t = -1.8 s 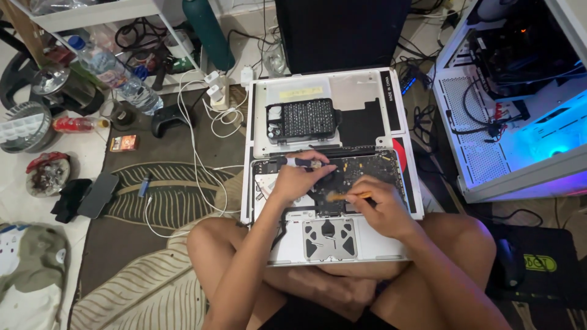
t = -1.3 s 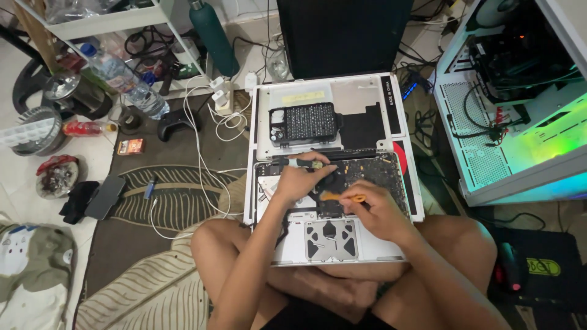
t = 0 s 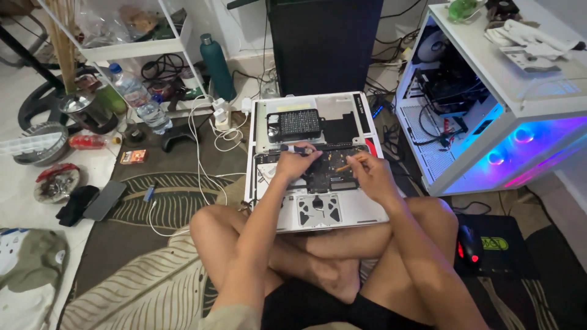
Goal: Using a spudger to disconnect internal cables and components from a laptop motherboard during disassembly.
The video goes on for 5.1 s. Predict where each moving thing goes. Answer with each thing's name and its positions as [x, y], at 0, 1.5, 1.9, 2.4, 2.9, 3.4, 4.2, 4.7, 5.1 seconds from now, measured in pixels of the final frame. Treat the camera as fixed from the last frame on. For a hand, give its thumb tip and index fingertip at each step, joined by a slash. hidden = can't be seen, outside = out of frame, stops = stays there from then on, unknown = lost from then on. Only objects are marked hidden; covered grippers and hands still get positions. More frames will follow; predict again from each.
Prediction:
small orange-handled brush: [349, 166] [356, 156] [360, 170] [365, 176] [369, 176] [368, 182] [379, 186] [393, 189] [411, 180]
black and silver precision screwdriver: [296, 149] [297, 151] [302, 156] [298, 160] [302, 164] stops
left hand: [319, 156]/[316, 154] [323, 153]/[320, 148] [327, 163]/[325, 160] [329, 168]/[324, 172] stops
right hand: [350, 161]/[350, 169] [358, 157]/[354, 158] [363, 169]/[359, 178] [366, 176]/[365, 184] [375, 171]/[372, 180] [375, 172]/[371, 184] [382, 171]/[382, 185] [390, 169]/[392, 188] [409, 159]/[411, 182]

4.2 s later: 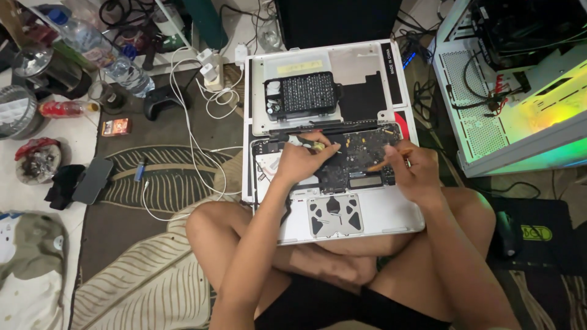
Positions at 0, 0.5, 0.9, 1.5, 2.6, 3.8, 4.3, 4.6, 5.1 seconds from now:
small orange-handled brush: [385, 164] [401, 167] [420, 157] [412, 156] hidden [396, 144] [383, 155] [376, 161] [373, 154]
right hand: [389, 148]/[388, 163] [398, 146]/[399, 166] [419, 135]/[419, 159] [410, 136]/[411, 158] [421, 129]/[414, 145] [407, 128]/[401, 144] [389, 142]/[385, 155] [381, 147]/[376, 161] [379, 144]/[375, 156]

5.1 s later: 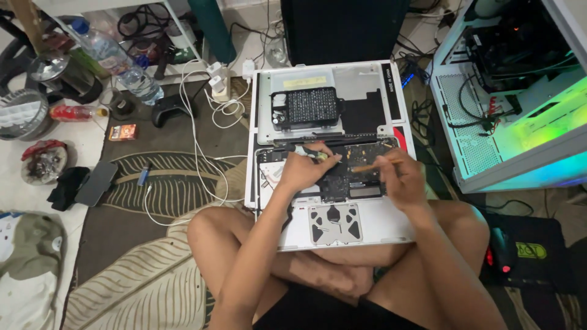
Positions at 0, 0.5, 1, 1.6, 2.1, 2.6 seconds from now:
small orange-handled brush: [373, 166] [378, 160] [376, 163] [385, 150] [375, 154] [365, 152]
black and silver precision screwdriver: [311, 153] [313, 154] [314, 156] [315, 154] [309, 171] [316, 190]
left hand: [336, 160]/[331, 161] [337, 161]/[332, 161] [340, 166]/[335, 161] [339, 164]/[335, 160] [327, 164]/[329, 158] [326, 172]/[328, 166]
right hand: [380, 156]/[376, 168] [384, 153]/[380, 161] [385, 153]/[380, 164] [387, 150]/[383, 154] [367, 163]/[367, 158] [351, 187]/[354, 167]

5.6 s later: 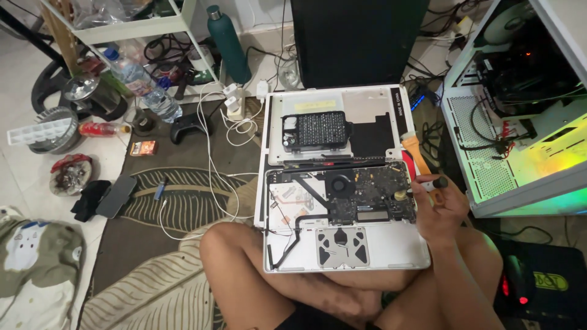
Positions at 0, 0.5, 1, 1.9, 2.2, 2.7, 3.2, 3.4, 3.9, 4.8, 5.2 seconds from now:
small orange-handled brush: [419, 163] [418, 164] [414, 167] [400, 168] [377, 180] [373, 168] [381, 181] [387, 179] [386, 182] [379, 178] [386, 186]
black and silver precision screwdriver: [422, 187] [421, 188] [416, 186] [334, 152] [304, 134] [321, 164] [325, 168] stops
right hand: [412, 184]/[416, 184] [409, 184]/[412, 185] [407, 184]/[411, 182] [399, 180]/[401, 172] [388, 180]/[381, 179] [368, 174]/[367, 170] [374, 183]/[373, 185] [378, 180]/[377, 184] [383, 185]/[383, 179] [387, 180]/[379, 182] [397, 177]/[387, 183]

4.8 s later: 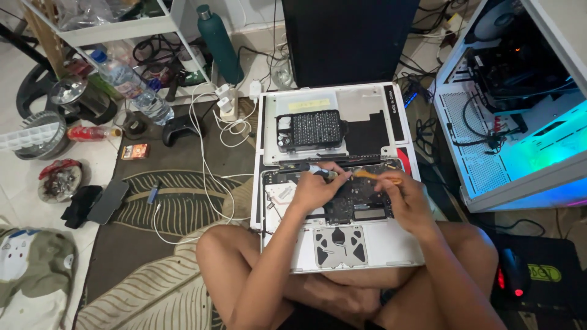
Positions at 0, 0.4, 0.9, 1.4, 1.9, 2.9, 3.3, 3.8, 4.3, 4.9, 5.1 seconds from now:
small orange-handled brush: [376, 177] [383, 185] [382, 185] [387, 182] [371, 194] [356, 204] [360, 206] [363, 206] [364, 200] stops
black and silver precision screwdriver: [321, 171] [321, 171] [322, 171] [322, 172] [314, 177] [308, 186] stops
left hand: [347, 175]/[344, 179] [345, 175]/[344, 181] [349, 179]/[344, 182] [348, 179]/[345, 181] [340, 180]/[341, 182] [329, 194]/[326, 199] stops
right hand: [384, 179]/[376, 181] [393, 175]/[384, 182] [394, 175]/[385, 182] [393, 179]/[386, 181] [381, 191]/[375, 197] [367, 206]/[362, 212] [365, 205]/[360, 212] [372, 202]/[365, 210] [369, 202]/[366, 210] [375, 198]/[369, 204] [374, 196]/[368, 201]

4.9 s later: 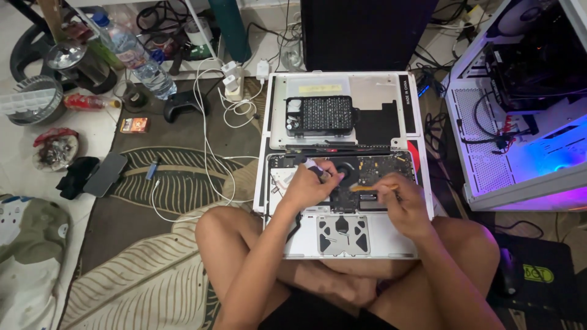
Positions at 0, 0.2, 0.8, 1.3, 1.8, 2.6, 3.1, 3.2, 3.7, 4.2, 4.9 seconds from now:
small orange-handled brush: [372, 188] [375, 184] [371, 188] [372, 185] [374, 180] [375, 181] [378, 181] [379, 188] [378, 189] [378, 188] [384, 178]

